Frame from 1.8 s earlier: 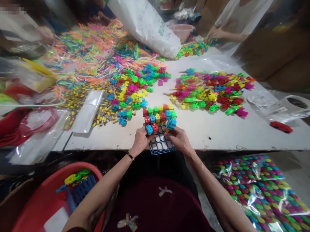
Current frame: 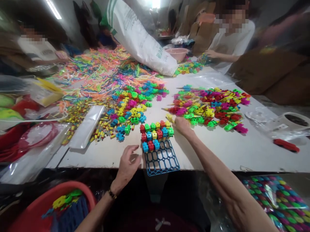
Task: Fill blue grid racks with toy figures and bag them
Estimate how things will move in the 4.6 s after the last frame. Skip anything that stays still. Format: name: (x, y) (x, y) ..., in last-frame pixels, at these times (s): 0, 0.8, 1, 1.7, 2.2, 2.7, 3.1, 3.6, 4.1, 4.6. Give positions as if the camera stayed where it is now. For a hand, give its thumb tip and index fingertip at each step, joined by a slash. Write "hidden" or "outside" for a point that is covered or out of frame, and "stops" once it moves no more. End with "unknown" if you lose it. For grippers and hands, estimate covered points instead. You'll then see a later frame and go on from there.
yellow toy figure: (170, 118) (167, 140) (164, 142) hidden hidden hidden hidden hidden hidden hidden
red toy figure: hidden hidden hidden hidden hidden hidden hidden (194, 139) (178, 138) (167, 137)
red toy figure: hidden hidden hidden hidden (172, 109) (172, 109) (166, 114) stops
left hand: (140, 151)/(140, 146) (163, 141)/(170, 130) (164, 141)/(171, 133) (165, 141)/(170, 137) (166, 146)/(171, 133) (166, 141)/(172, 131) (163, 137)/(168, 129) (163, 134)/(168, 124) (162, 139)/(168, 131) (163, 140)/(170, 131)
right hand: (175, 123)/(175, 124) (162, 147)/(163, 148) (164, 147)/(163, 150) (162, 149)/(159, 149) (171, 103)/(172, 100) (174, 121)/(173, 120) (201, 139)/(190, 134) (190, 142)/(201, 149) (167, 142)/(170, 142) (164, 141)/(165, 143)

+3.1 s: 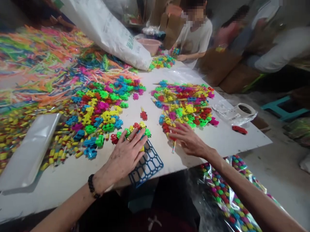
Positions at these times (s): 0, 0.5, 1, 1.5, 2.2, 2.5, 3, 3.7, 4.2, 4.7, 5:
red toy figure: hidden (175, 144) (159, 148) (148, 148) (144, 143) stops
magenta toy figure: hidden hidden hidden hidden (178, 130) (170, 140) (167, 160) (159, 141) (150, 137) stops
red toy figure: hidden hidden hidden hidden hidden hidden hidden hidden hidden (165, 140) (148, 162)
left hand: (143, 149)/(148, 137) (142, 147)/(147, 132) (143, 151)/(148, 139) (143, 152)/(151, 139) (144, 151)/(151, 140) (144, 152)/(151, 141) (150, 149)/(154, 138) (150, 148)/(156, 136) (148, 144)/(155, 134) (103, 162)/(106, 153) (124, 165)/(124, 163)
right hand: (181, 140)/(170, 136) (172, 145)/(182, 150) (149, 152)/(151, 150) (145, 150)/(146, 150) (176, 121)/(180, 125) (178, 146)/(176, 147) (176, 158)/(177, 161) (152, 147)/(154, 148) (163, 133)/(162, 132) (165, 148)/(169, 151) (137, 173)/(141, 167)

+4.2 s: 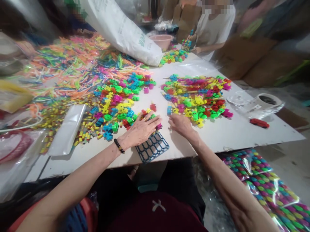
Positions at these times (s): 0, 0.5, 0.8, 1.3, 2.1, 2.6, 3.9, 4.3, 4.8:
red toy figure: hidden (172, 129) (155, 145) (140, 149) (137, 146) (137, 146) (137, 146) hidden hidden
blue toy figure: hidden (168, 112) (168, 112) (168, 112) (168, 111) (164, 121) (166, 132) (158, 139) (144, 142)
left hand: (156, 130)/(162, 122) (118, 140)/(120, 133) (135, 148)/(135, 146) (136, 146)/(137, 146) (130, 144)/(134, 145) (135, 146)/(142, 136) (135, 146)/(139, 134) (140, 145)/(147, 135) (139, 145)/(146, 133)
right hand: (170, 123)/(170, 123) (172, 136)/(176, 139) (145, 153)/(149, 150) (140, 152)/(141, 154) (168, 106)/(168, 108) (165, 121)/(167, 121) (166, 138)/(169, 138) (148, 149)/(151, 148) (142, 146)/(146, 149)

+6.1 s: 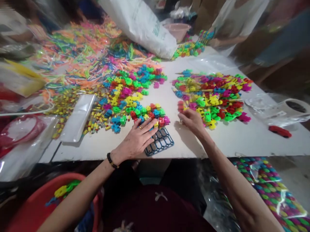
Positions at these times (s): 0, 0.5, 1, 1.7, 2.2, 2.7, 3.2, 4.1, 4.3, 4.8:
red toy figure: (181, 107) (159, 135) (155, 135) (151, 134) stops
magenta toy figure: hidden hidden hidden hidden (194, 108) (191, 131) (169, 135) (160, 135) (161, 133) hidden
left hand: (153, 140)/(158, 130) (157, 137)/(167, 125) (154, 135)/(167, 131) (153, 132)/(161, 119) (160, 133)/(164, 121) (159, 133)/(163, 121) (159, 134)/(165, 122) (160, 133)/(167, 125) (159, 134)/(166, 126) (162, 135)/(169, 127)
right hand: (177, 116)/(180, 119) (155, 139)/(154, 137) (151, 144)/(150, 138) (183, 125)/(179, 124) (196, 119)/(193, 119) (197, 134)/(197, 134) (163, 141)/(164, 138) (159, 139)/(156, 138) (159, 139)/(157, 137) (180, 122)/(176, 122)

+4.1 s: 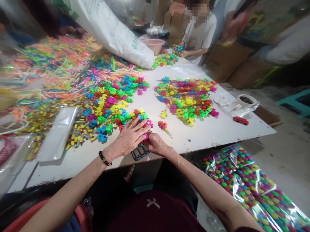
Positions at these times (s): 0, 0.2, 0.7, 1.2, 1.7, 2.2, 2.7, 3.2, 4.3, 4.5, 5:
magenta toy figure: (147, 136) (147, 135) hidden hidden hidden hidden hidden hidden (142, 132) stops
yellow toy figure: (164, 115) (164, 115) (164, 115) (161, 110) (150, 132) (148, 135) hidden hidden (147, 129) stops
red toy figure: (162, 125) (162, 125) (162, 125) (162, 125) (162, 125) (162, 125) (160, 127) (155, 131) (153, 119) stops
yellow toy figure: hidden hidden hidden hidden (189, 121) (189, 121) (189, 121) (189, 121) (174, 126) (154, 149) (132, 154)
left hand: (145, 134)/(151, 126) (144, 134)/(150, 127) (147, 136)/(153, 127) (143, 135)/(149, 127) (145, 134)/(152, 125) (146, 135)/(152, 128) (152, 132)/(157, 125) (151, 132)/(157, 122) (107, 138)/(108, 127) (118, 154)/(120, 147) (130, 149)/(132, 148)
right hand: (146, 141)/(144, 140) (146, 140)/(144, 139) (163, 121)/(160, 122) (167, 115)/(167, 115) (145, 138)/(147, 138) (149, 139)/(149, 138) (156, 135)/(158, 134) (151, 136)/(151, 137) (167, 136)/(170, 136) (145, 155)/(147, 152) (131, 158)/(132, 156)

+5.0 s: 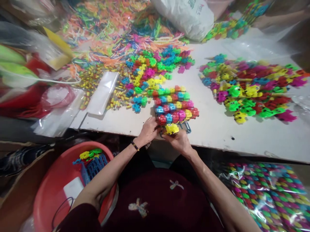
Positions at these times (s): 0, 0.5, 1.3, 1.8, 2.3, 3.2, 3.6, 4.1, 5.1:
blue grid rack: (172, 122) (173, 120) (183, 112) stops
yellow toy figure: (171, 130) (165, 129) (177, 118) (177, 118) hidden hidden hidden hidden hidden
green toy figure: hidden hidden (234, 104) (225, 98) (201, 118) hidden hidden hidden hidden
yellow toy figure: (240, 117) (240, 117) (222, 114) (226, 117) (226, 117) (226, 117) (223, 117) (197, 117) (197, 103)
left hand: (162, 126)/(163, 125) (160, 126)/(163, 126) (157, 117)/(159, 116) (167, 109)/(174, 105) (182, 118)/(190, 107) (186, 118)/(195, 110) (186, 118)/(196, 109) (190, 116)/(201, 106) (193, 114)/(199, 105)
right hand: (163, 134)/(164, 133) (163, 135)/(163, 138) (229, 112)/(226, 110) (229, 107)/(226, 109) (196, 126)/(199, 131) (175, 123)/(172, 120) (230, 124)/(230, 124) (183, 121)/(184, 121) (198, 118)/(194, 119)

